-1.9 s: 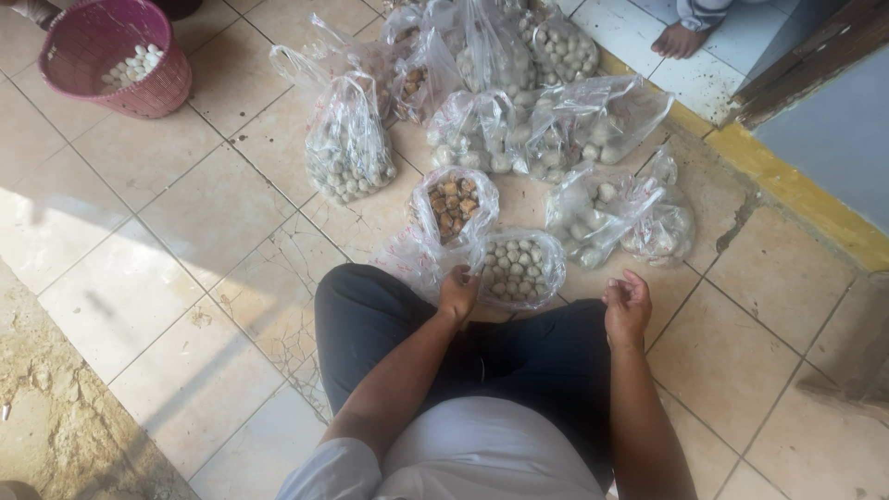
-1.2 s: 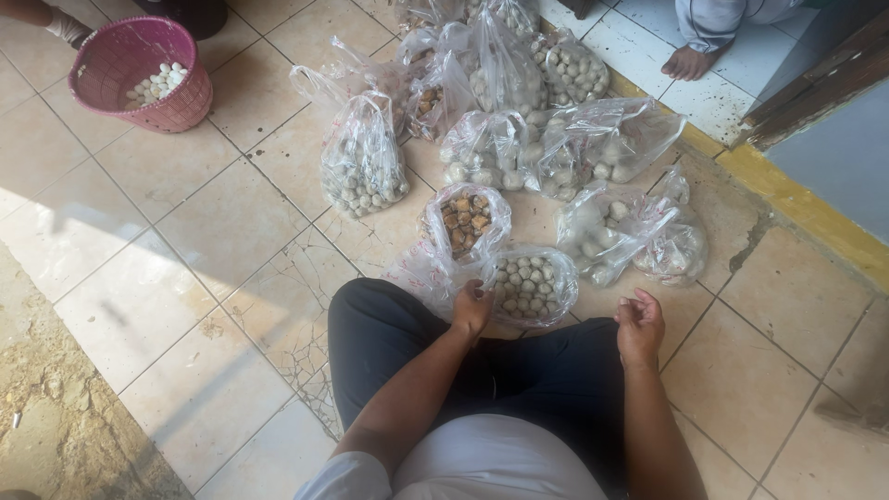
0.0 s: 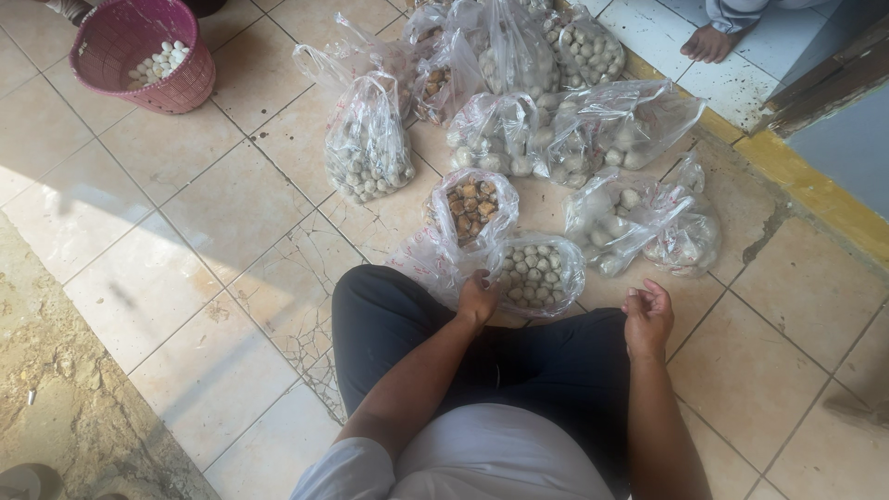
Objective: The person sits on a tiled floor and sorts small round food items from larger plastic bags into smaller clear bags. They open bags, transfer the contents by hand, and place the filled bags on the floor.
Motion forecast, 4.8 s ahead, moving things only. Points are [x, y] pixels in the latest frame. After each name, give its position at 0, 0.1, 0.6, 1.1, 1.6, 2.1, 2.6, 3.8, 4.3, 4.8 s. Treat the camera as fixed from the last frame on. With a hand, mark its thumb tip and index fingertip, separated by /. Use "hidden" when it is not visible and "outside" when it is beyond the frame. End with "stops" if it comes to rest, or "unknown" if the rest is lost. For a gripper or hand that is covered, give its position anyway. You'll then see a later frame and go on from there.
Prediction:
left hand: [500, 282]/[486, 273] [499, 282]/[486, 272] [495, 278]/[481, 270] [483, 270]/[468, 261] [497, 271]/[478, 256] [497, 272]/[479, 258] [497, 274]/[479, 260] [495, 278]/[475, 264] [498, 289]/[483, 273] [495, 289]/[487, 278]
right hand: [630, 290]/[642, 281] [630, 290]/[642, 281] [633, 292]/[645, 282] [628, 291]/[640, 282] [626, 291]/[638, 282] [625, 290]/[638, 281] [626, 292]/[638, 283] [625, 297]/[636, 288] [568, 300]/[568, 289] [555, 303]/[557, 288]

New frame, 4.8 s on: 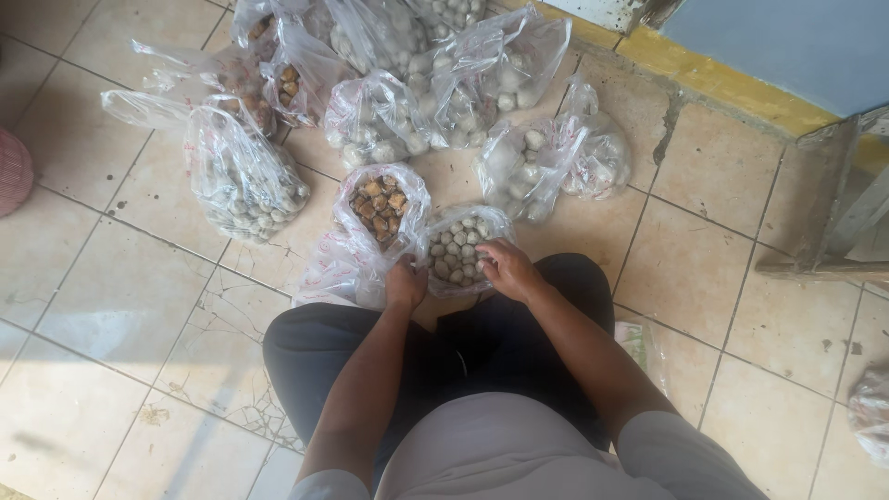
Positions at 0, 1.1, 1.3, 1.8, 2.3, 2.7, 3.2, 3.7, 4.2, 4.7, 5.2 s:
clear plastic bag with red print: [347, 272] [390, 292] [425, 294] [445, 301] [439, 306] [442, 310] [444, 309] [436, 308] [416, 308] stops
left hand: [424, 269]/[414, 260] [396, 364]/[397, 303] [378, 361]/[378, 298] [432, 313]/[420, 280] [413, 291]/[398, 263] [420, 291]/[407, 266] [419, 292]/[407, 269] [408, 289]/[396, 265] [380, 286]/[378, 267] [389, 283]/[388, 267] [395, 288]/[393, 270]
right hand: [480, 265]/[478, 250] [406, 300]/[395, 301] [404, 322]/[392, 287] [412, 332]/[410, 298] [481, 293]/[476, 282] [495, 261]/[497, 247] [490, 266]/[493, 253] [483, 265]/[487, 252] [487, 265]/[488, 254] [474, 278]/[474, 268] [481, 277]/[480, 268]

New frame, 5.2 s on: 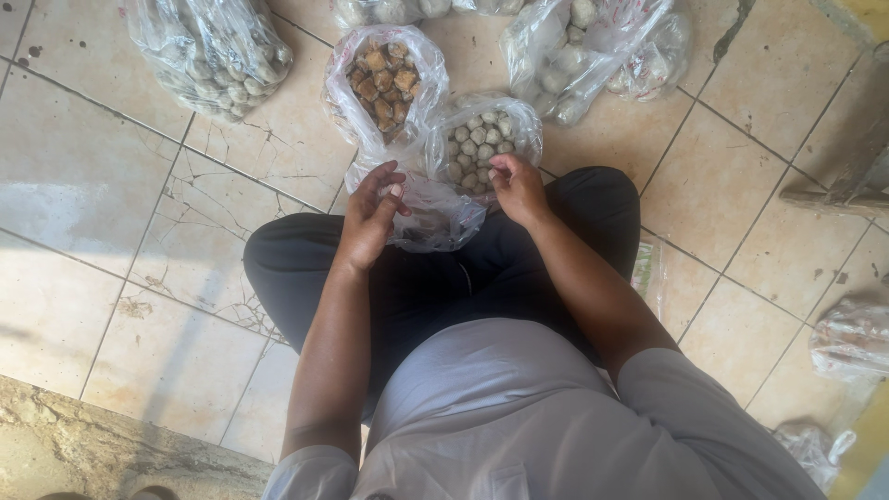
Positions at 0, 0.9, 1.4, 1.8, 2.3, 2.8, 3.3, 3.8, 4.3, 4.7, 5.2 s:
left hand: [400, 190]/[395, 165] [403, 189]/[398, 165] [400, 189]/[398, 165] [389, 187]/[397, 166] [357, 183]/[382, 171] [384, 201]/[393, 171] [386, 196]/[399, 172] [377, 193]/[399, 169] [356, 190]/[397, 173] [363, 191]/[399, 172] [370, 194]/[404, 175]
right hand: [493, 174]/[493, 162] [483, 165]/[472, 133] [486, 158]/[474, 148] [482, 207]/[469, 199] [443, 200]/[440, 189] [454, 230]/[451, 221] [472, 148]/[457, 121] [476, 149]/[450, 132] [487, 150]/[488, 146] [496, 153]/[492, 153] [459, 152]/[451, 140]

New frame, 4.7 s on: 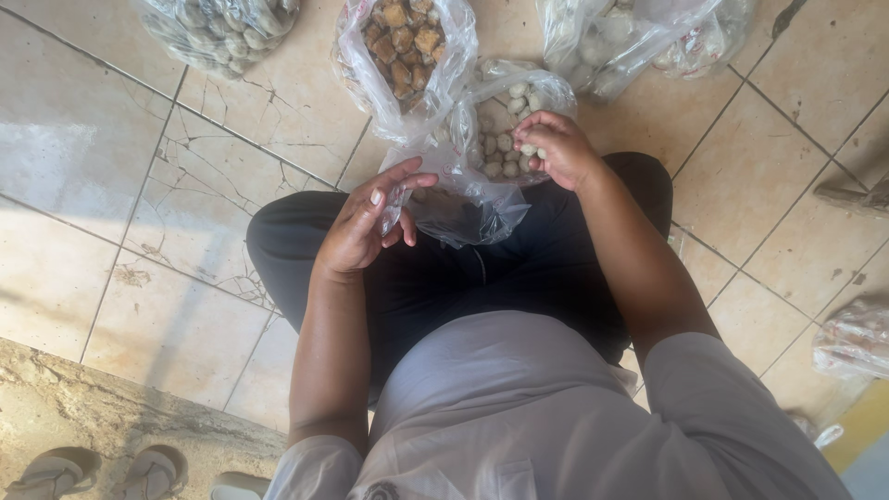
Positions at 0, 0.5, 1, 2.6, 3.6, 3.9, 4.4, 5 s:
clear plastic bag with red print: [463, 201] [461, 202] [463, 209] [602, 176] [711, 103] [711, 103] [711, 103] [716, 66]
open bag of small grey balls: [517, 125] [517, 125] [517, 125] [517, 125] [495, 136] [470, 175] stops
left hand: [377, 191]/[416, 162] [385, 194]/[420, 164] [386, 195]/[423, 166] [493, 246]/[466, 173] [417, 138]/[420, 143] [412, 163]/[407, 165] [418, 158]/[407, 158] [419, 160]/[407, 163]
right hand: [520, 134]/[516, 133] [478, 128]/[469, 113] [494, 130]/[487, 114] [659, 172]/[652, 155] [560, 120]/[562, 115] [516, 142]/[518, 136] [526, 153]/[531, 140] [691, 131]/[729, 75]

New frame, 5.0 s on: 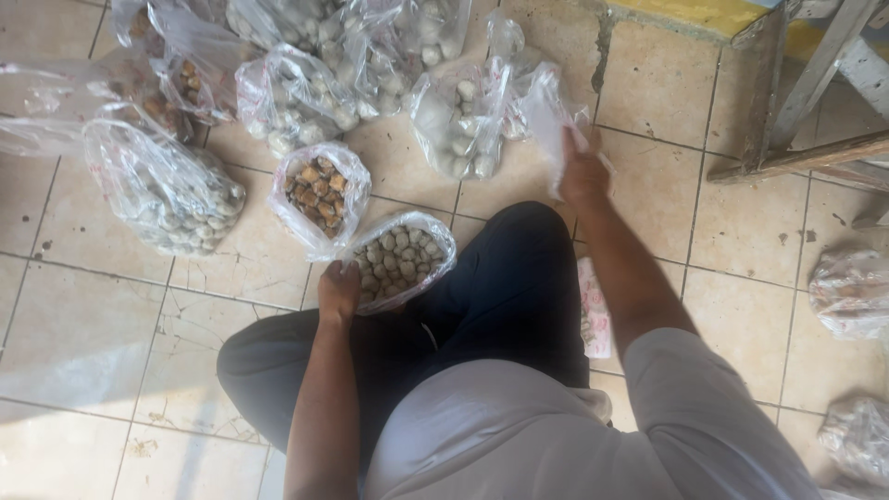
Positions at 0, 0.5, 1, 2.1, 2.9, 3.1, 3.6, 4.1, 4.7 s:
clear plastic bag with red print: [558, 128] [636, 160] [656, 181] [642, 194] stops
right hand: [569, 176]/[573, 130] [667, 179]/[676, 163] [595, 189]/[607, 165] [575, 221]/[588, 205] [558, 204]/[582, 180] [561, 206]/[580, 183] [598, 236]/[612, 223] [610, 204]/[629, 180] [576, 215]/[582, 204]

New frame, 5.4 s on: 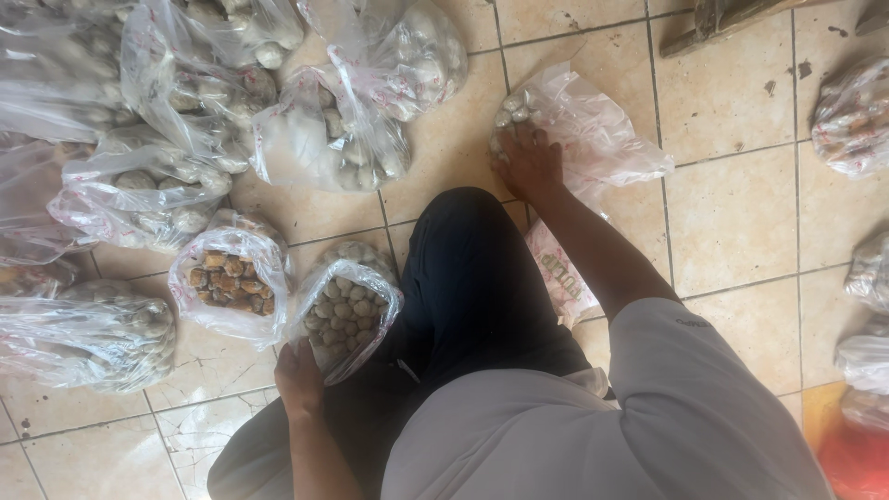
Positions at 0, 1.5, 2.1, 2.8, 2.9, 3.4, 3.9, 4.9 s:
clear plastic bag with red print: [574, 132] [574, 132] [574, 132] [564, 121] [546, 155] [554, 145] [553, 164] [561, 146]
open bag of small grey balls: [344, 311] [338, 325] [344, 303] [383, 289] stops
left hand: [302, 339]/[304, 340] [296, 343]/[306, 337] [292, 334]/[302, 328] [435, 276]/[421, 246] [524, 252]/[528, 209] [555, 173]/[564, 155] [546, 159]/[560, 138] [534, 297]/[541, 278]
right hand: [495, 163]/[502, 135] [342, 298]/[342, 293] [421, 255]/[412, 251] [592, 204]/[587, 202] [535, 247]/[531, 242] [543, 185]/[537, 174] [538, 218]/[537, 219] [537, 166]/[533, 146]

